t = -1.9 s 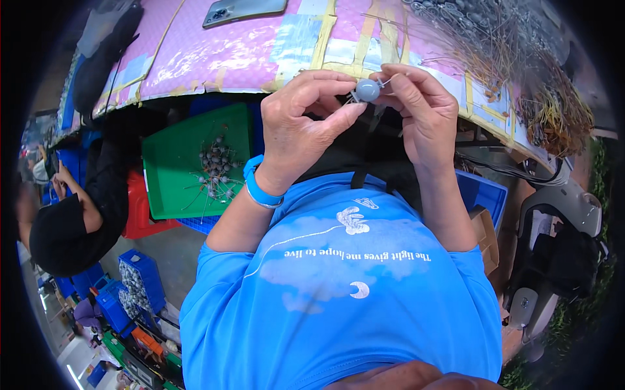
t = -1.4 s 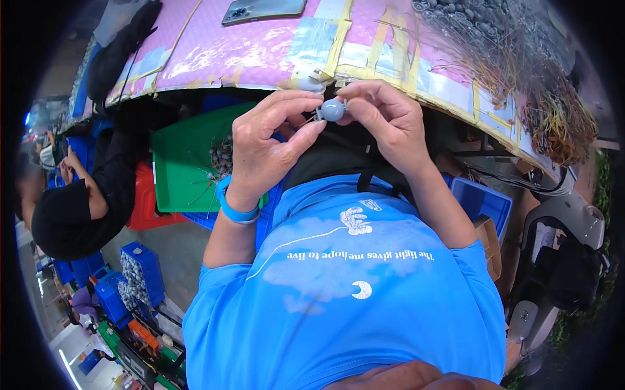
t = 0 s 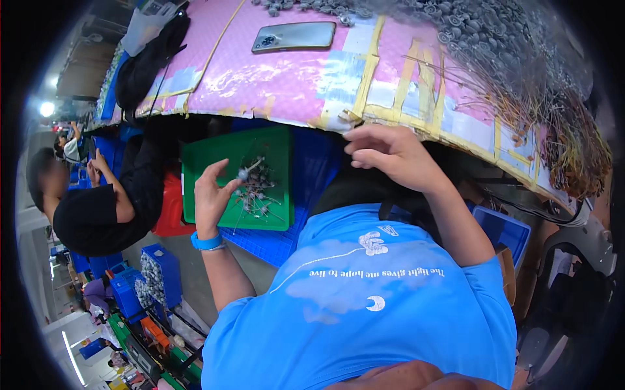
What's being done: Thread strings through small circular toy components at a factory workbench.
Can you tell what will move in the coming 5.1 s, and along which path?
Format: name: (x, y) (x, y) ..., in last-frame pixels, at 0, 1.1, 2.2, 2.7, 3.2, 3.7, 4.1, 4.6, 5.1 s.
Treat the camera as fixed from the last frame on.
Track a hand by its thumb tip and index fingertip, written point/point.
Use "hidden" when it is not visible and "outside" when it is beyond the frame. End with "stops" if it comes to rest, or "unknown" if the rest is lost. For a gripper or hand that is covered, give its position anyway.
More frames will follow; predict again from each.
gray circular toy base: hidden (359, 44) (420, 137) (409, 117) (413, 143) (410, 147) (405, 133) (381, 119) (383, 120)
thin tan string: hidden hidden (480, 123) (429, 145) (389, 201) (403, 206) (394, 188) (401, 171) (407, 181)
left hand: (236, 175)/(229, 160) (358, 49)/(363, 42) (426, 148)/(429, 123) (409, 121)/(416, 97) (406, 132)/(420, 122) (407, 134)/(414, 123) (403, 149)/(409, 110) (385, 133)/(385, 103) (389, 134)/(386, 103)
right hand: (359, 155)/(347, 140) (529, 149)/(535, 142) (468, 139)/(467, 139) (423, 150)/(428, 152) (430, 131)/(420, 126) (427, 115)/(411, 108) (406, 104)/(393, 103) (451, 40)/(447, 34) (428, 98)/(426, 93)

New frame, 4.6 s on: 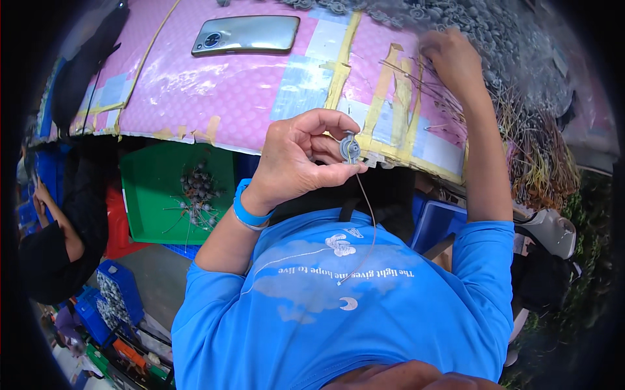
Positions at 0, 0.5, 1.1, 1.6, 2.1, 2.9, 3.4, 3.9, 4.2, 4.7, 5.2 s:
gray circular toy base: (350, 148) (353, 153) (363, 176) (375, 170) (401, 176) (362, 215) (242, 194) hidden hidden hidden hidden
thin tan string: (371, 210) (378, 221) (384, 241) (394, 197) (402, 200) (376, 239) (276, 244) hidden hidden hidden hidden
gray domed toy cap: hidden (386, 105) (375, 176) (382, 169) (403, 173) (366, 214) (245, 191) hidden hidden hidden hidden
left hand: (354, 166)/(355, 128) (360, 169)/(358, 132) (368, 190)/(367, 158) (373, 180)/(386, 161) (389, 189)/(413, 153) (354, 224)/(360, 207) (241, 204)/(234, 191) (183, 187)/(169, 174) (253, 80)/(252, 59) (327, 13)/(320, 13) (335, 30)/(341, 21)
right hand: (430, 48)/(426, 40) (399, 117)/(398, 111) (384, 189)/(382, 168) (392, 178)/(387, 161) (416, 177)/(398, 148) (376, 222)/(375, 198) (301, 214)/(287, 184) (551, 354)/(550, 352) (488, 372)/(481, 370) (508, 357)/(496, 363) (506, 191)/(500, 186)

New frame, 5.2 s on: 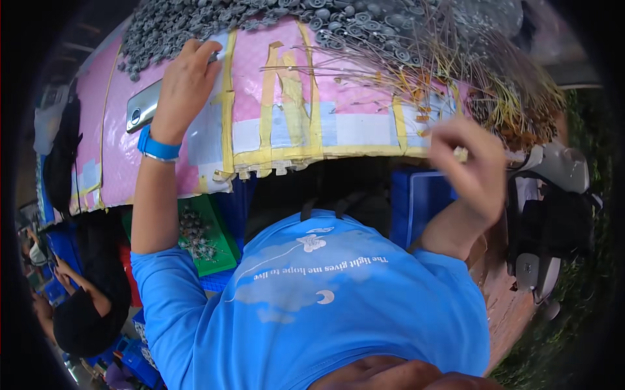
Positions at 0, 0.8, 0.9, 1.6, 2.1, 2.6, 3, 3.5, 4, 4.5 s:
gray circular toy base: (213, 57) (289, 160) (286, 155) (279, 178) (293, 195) (294, 170) (242, 154) (253, 161) (270, 189) (271, 180)
thin tan string: hidden (259, 135) (259, 158) (307, 242) (317, 262) (308, 236) (280, 212) (272, 217) (294, 249) (336, 212)
left hand: (217, 62)/(218, 51) (294, 174)/(293, 137) (288, 174)/(285, 134) (263, 175)/(276, 153) (280, 187)/(291, 171) (296, 190)/(293, 148) (254, 170)/(237, 132) (259, 177)/(250, 141) (277, 207)/(266, 170) (283, 196)/(265, 162)
right hand: (439, 146)/(435, 141) (295, 160)/(298, 159) (296, 167)/(298, 165) (301, 175)/(297, 162) (293, 156)/(279, 158) (289, 140)/(278, 142) (309, 30)/(305, 18) (329, 21)/(323, 13) (299, 44)/(292, 40) (291, 125)/(287, 119)

